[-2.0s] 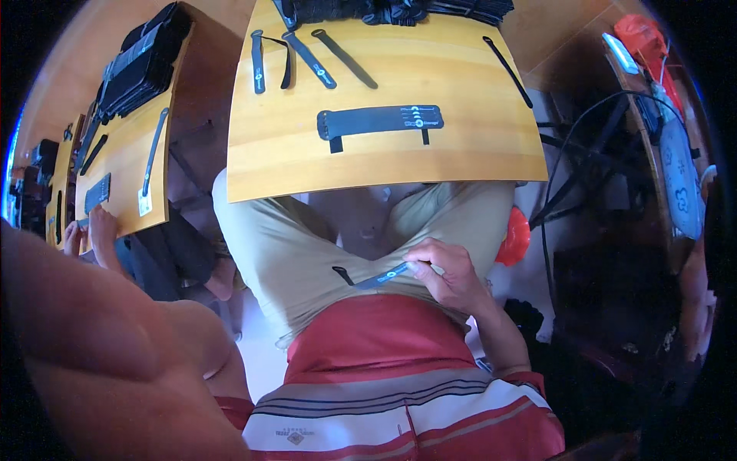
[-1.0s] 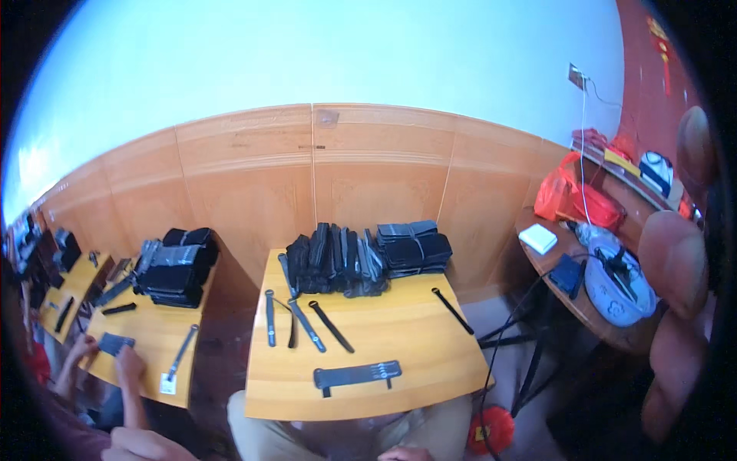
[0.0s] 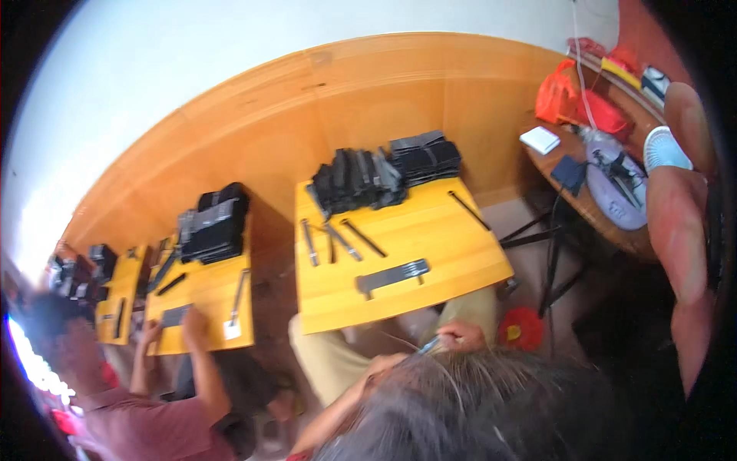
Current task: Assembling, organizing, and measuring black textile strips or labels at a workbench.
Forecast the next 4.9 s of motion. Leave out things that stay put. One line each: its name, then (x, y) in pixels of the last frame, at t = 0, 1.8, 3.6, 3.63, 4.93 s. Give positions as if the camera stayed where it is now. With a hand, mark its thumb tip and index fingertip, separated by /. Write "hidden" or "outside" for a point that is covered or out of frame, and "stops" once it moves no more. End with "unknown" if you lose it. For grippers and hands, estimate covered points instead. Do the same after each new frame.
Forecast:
black hook-and-loop strap with logo: (424, 349) (394, 331) (405, 336) stops
left hand: (392, 377)/(393, 372) (189, 295)/(233, 267) (287, 251)/(277, 237) (290, 252)/(280, 239) (230, 265)/(225, 264)
right hand: (436, 358)/(433, 351) (418, 328)/(415, 323) (434, 332)/(429, 329) stops

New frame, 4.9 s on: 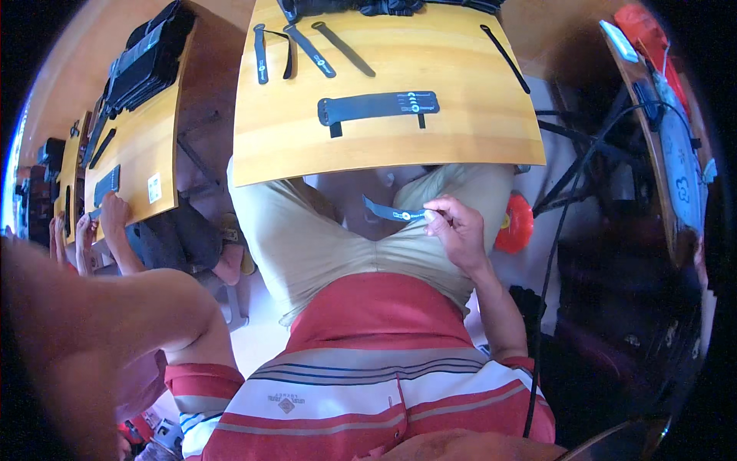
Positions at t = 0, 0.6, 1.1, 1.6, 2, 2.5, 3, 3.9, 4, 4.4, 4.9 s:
black hook-and-loop strap with logo: (390, 213) (387, 220) (385, 217) (394, 221) (401, 191) (395, 134) (395, 122) stops
left hand: (176, 96)/(171, 96) (119, 184)/(118, 187) (121, 177)/(120, 180) (297, 183)/(297, 153) (367, 201)/(369, 198) (338, 140)/(335, 139) (335, 126)/(335, 125) stops
right hand: (435, 214)/(431, 207) (423, 218)/(419, 211) (419, 219)/(417, 212) (428, 224)/(426, 215) (463, 188)/(461, 182) (466, 137)/(464, 134) (459, 122)/(457, 119) (459, 123)/(457, 119) (459, 124)/(457, 121) (457, 125)/(456, 121) (453, 122)/(454, 119)

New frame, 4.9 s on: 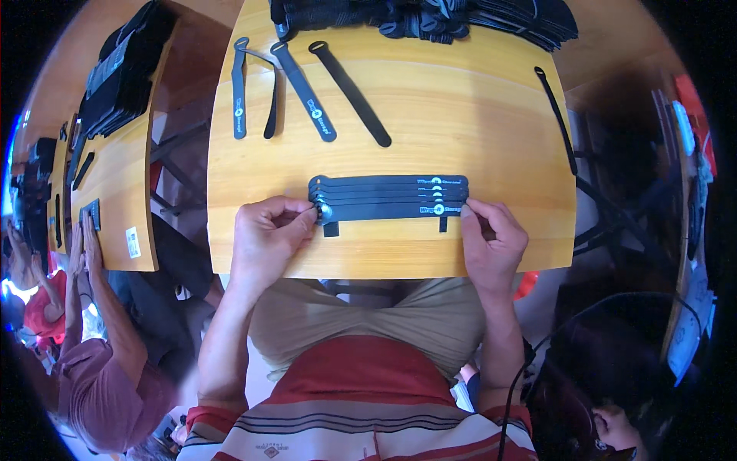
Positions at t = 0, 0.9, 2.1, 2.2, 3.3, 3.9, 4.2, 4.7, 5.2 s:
black hook-and-loop strap with logo: (560, 119) (560, 119) (560, 119) (560, 119) (560, 119) (560, 119) (560, 119) (566, 127) (381, 282)
left hand: (313, 211)/(314, 212) (312, 211)/(313, 211) (318, 211)/(316, 208) (318, 211)/(316, 207) (364, 246)/(361, 197) (333, 259)/(325, 205) (334, 257)/(324, 203) (338, 258)/(324, 205) (367, 276)/(377, 259)
right hand: (467, 209)/(468, 204) (464, 209)/(465, 203) (468, 206)/(469, 195) (469, 206)/(469, 195) (394, 233)/(393, 197) (433, 237)/(449, 198) (487, 159)/(498, 138) (568, 145)/(567, 149) (422, 301)/(417, 293)

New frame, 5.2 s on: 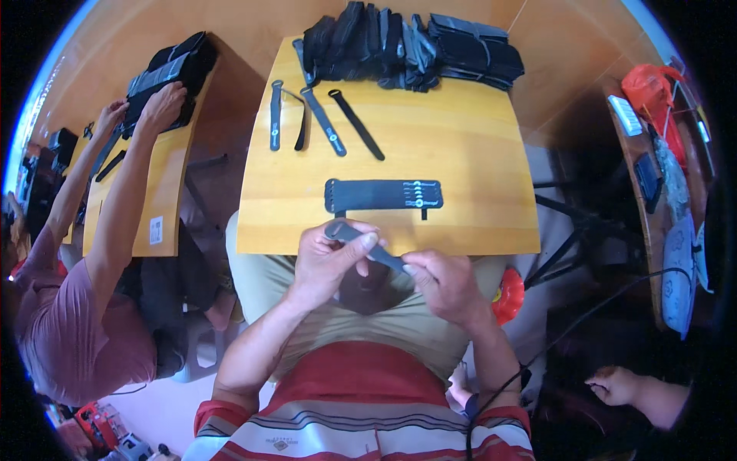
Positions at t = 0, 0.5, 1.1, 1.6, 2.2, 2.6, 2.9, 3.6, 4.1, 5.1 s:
black hook-and-loop strap with logo: (378, 252) (383, 234) (384, 214) (382, 210) (382, 208) stops
left hand: (368, 238)/(375, 229) (340, 232)/(340, 226) (332, 216)/(332, 210) (326, 214)/(325, 212) stops
right hand: (411, 269)/(406, 259) (429, 240)/(427, 232) (438, 219)/(438, 208) (444, 215)/(442, 206) (447, 214)/(445, 206) (446, 213)/(444, 206) (446, 216)/(444, 207) (441, 215)/(441, 208) (442, 214)/(440, 207) (444, 209)/(442, 202)

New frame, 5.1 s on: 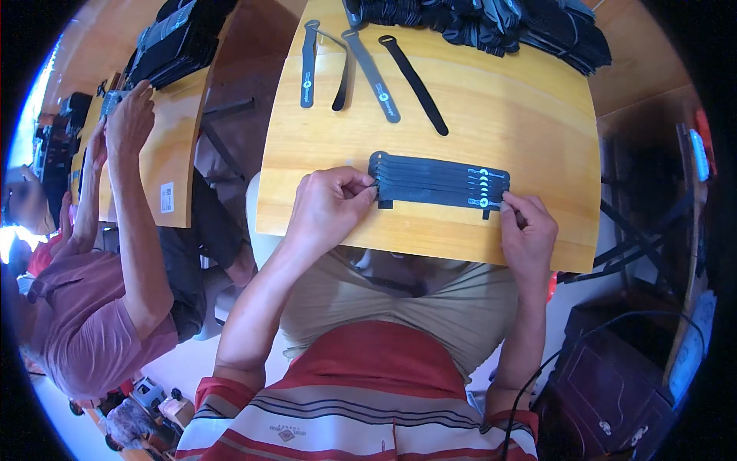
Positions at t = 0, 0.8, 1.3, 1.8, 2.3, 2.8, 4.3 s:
black hook-and-loop strap with logo: (439, 197) (473, 207) (435, 207) (435, 207) (435, 207) (435, 207) hidden
black hook-and-loop strap with logo: (416, 84) (416, 84) (416, 84) (448, 99) (409, 221) (427, 215) (438, 201)
left hand: (370, 194)/(367, 188) (378, 219)/(383, 182) (383, 229)/(373, 178) (392, 214)/(370, 155) (376, 198)/(382, 189) (368, 208)/(367, 200) (371, 196)/(369, 194)
right hand: (507, 206)/(506, 196) (396, 229)/(414, 186) (454, 181)/(470, 163) (481, 152)/(480, 142) (483, 242)/(481, 231) (493, 224)/(498, 214) (505, 212)/(505, 203)

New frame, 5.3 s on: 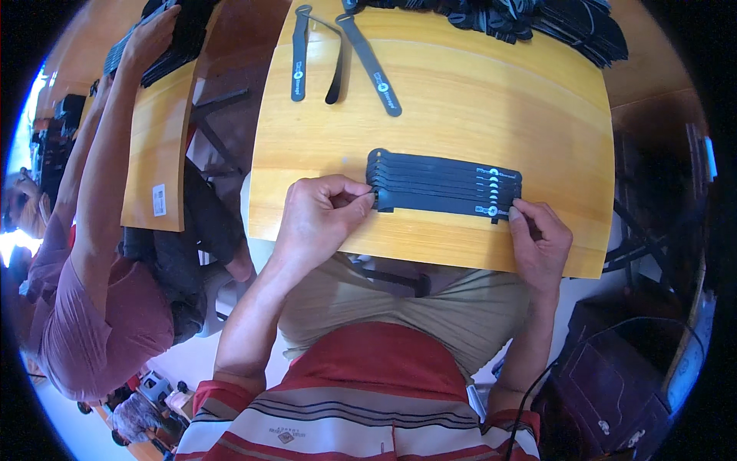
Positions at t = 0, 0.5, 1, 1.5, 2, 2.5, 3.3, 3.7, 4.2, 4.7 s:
black hook-and-loop strap with logo: (442, 203) (447, 202) (451, 201) (451, 203) (451, 206) (453, 210) (461, 220) (456, 219) (423, 226) (423, 226)
black hook-and-loop strap with logo: (370, 65) (370, 65) (370, 65) (370, 65) (370, 65) (370, 65) (370, 65) (370, 65) (370, 65) (388, 61)
left hand: (368, 201)/(366, 197) (364, 203)/(364, 199) (362, 203)/(364, 198) (362, 204)/(363, 198) (363, 203)/(364, 198) (363, 199)/(361, 196) (367, 196)/(362, 184) (376, 221)/(385, 190) (378, 235)/(382, 188) (378, 233)/(380, 186)
right hand: (514, 211)/(515, 204) (512, 213)/(514, 205) (512, 214)/(513, 206) (511, 212)/(513, 204) (512, 212)/(513, 205) (509, 211)/(512, 202) (387, 233)/(407, 187) (399, 239)/(421, 188) (449, 175)/(466, 158) (425, 103)/(431, 101)

